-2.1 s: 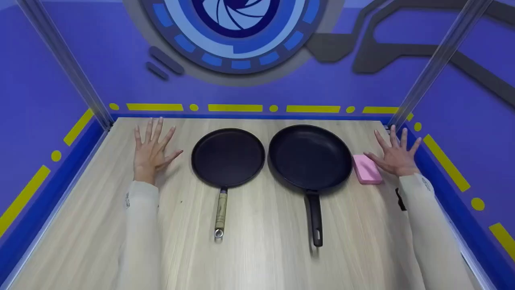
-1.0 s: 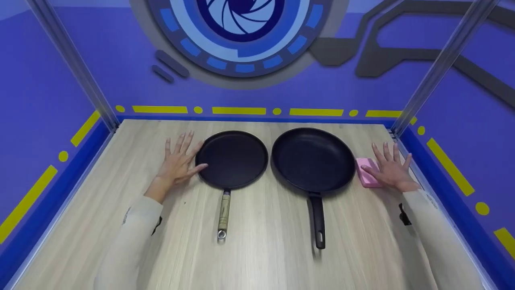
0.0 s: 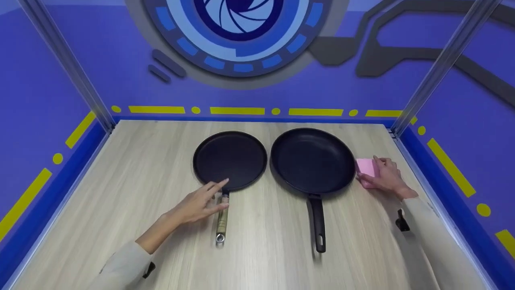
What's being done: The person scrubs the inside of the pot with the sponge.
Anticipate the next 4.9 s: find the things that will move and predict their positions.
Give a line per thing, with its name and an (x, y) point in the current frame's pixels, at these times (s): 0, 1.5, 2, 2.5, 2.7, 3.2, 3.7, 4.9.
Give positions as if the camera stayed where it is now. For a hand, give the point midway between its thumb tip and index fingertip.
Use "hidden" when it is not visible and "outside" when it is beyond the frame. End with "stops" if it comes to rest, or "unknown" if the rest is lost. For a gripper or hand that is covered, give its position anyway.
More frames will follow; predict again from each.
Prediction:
pink sponge: (368, 172) (313, 137) (262, 153) (248, 166) (246, 167) (238, 175) (233, 177) (223, 177)
left hand: (231, 195) (232, 212) stops
right hand: (369, 168) (318, 143) (267, 159) (254, 170) (252, 171) (244, 181) (238, 183) (229, 184)

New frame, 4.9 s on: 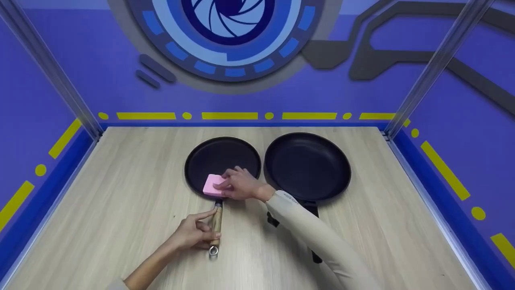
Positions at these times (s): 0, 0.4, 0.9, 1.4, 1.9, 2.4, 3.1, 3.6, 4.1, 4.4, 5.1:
pink sponge: (216, 186) (216, 186) (216, 186) (212, 185) (205, 181) (202, 178) (198, 166) (200, 156) (213, 148) (218, 146) (236, 147)
right hand: (222, 193) (222, 193) (222, 193) (217, 192) (210, 191) (204, 186) (202, 174) (203, 163) (214, 154) (220, 153) (240, 154)

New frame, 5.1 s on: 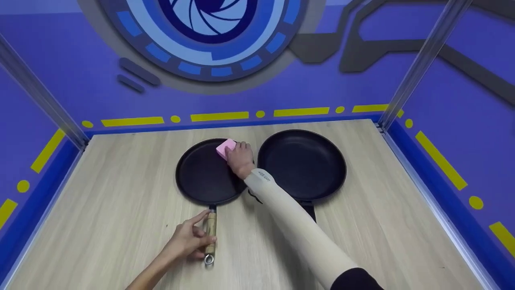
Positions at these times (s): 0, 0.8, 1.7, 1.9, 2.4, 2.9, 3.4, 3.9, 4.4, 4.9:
pink sponge: (228, 149) (236, 159) (224, 171) (227, 165) (229, 165) (223, 176) (210, 183) (190, 177) (204, 152) (201, 155)
right hand: (232, 156) (237, 170) (231, 175) (235, 171) (236, 172) (227, 186) (214, 193) (195, 184) (206, 158) (205, 165)

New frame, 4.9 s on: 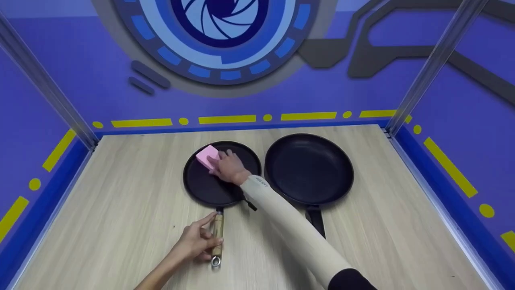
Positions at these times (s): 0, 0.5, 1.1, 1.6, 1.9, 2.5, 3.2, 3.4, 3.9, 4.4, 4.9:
pink sponge: (208, 157) (197, 176) (215, 153) (199, 165) (198, 170) (225, 152) (201, 170) (222, 155) (212, 164) (199, 182) (231, 152)
right hand: (212, 167) (205, 185) (216, 165) (203, 177) (204, 181) (226, 164) (208, 174) (226, 161) (219, 169) (207, 187) (235, 161)

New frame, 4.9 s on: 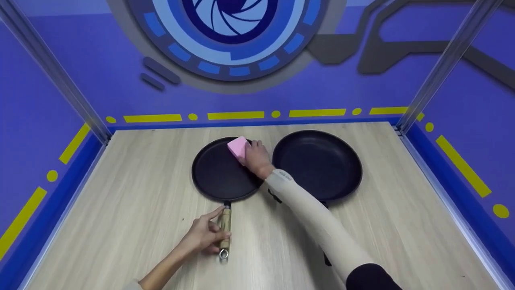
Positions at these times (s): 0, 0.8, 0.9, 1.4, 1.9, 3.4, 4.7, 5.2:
pink sponge: (239, 148) (211, 179) (215, 172) (239, 156) (215, 183) (240, 160) (226, 186) (241, 173)
right hand: (243, 157) (224, 187) (229, 181) (247, 163) (228, 190) (248, 168) (234, 189) (251, 176)

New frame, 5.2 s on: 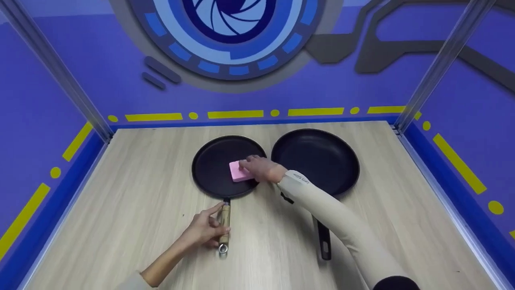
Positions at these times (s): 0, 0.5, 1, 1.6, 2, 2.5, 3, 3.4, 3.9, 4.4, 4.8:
pink sponge: (241, 171) (239, 167) (283, 139) (305, 159) (304, 160) (305, 145) (319, 139) (333, 142) (348, 165) (342, 186) (323, 189)
left hand: (229, 219) (229, 219) (229, 220) (232, 217) (281, 216) (321, 228) (334, 229) (334, 231) (334, 228) (335, 227) (334, 232)
right hand: (250, 173) (248, 170) (288, 147) (309, 165) (311, 168) (309, 152) (327, 143) (338, 144) (355, 166) (345, 187) (327, 188)

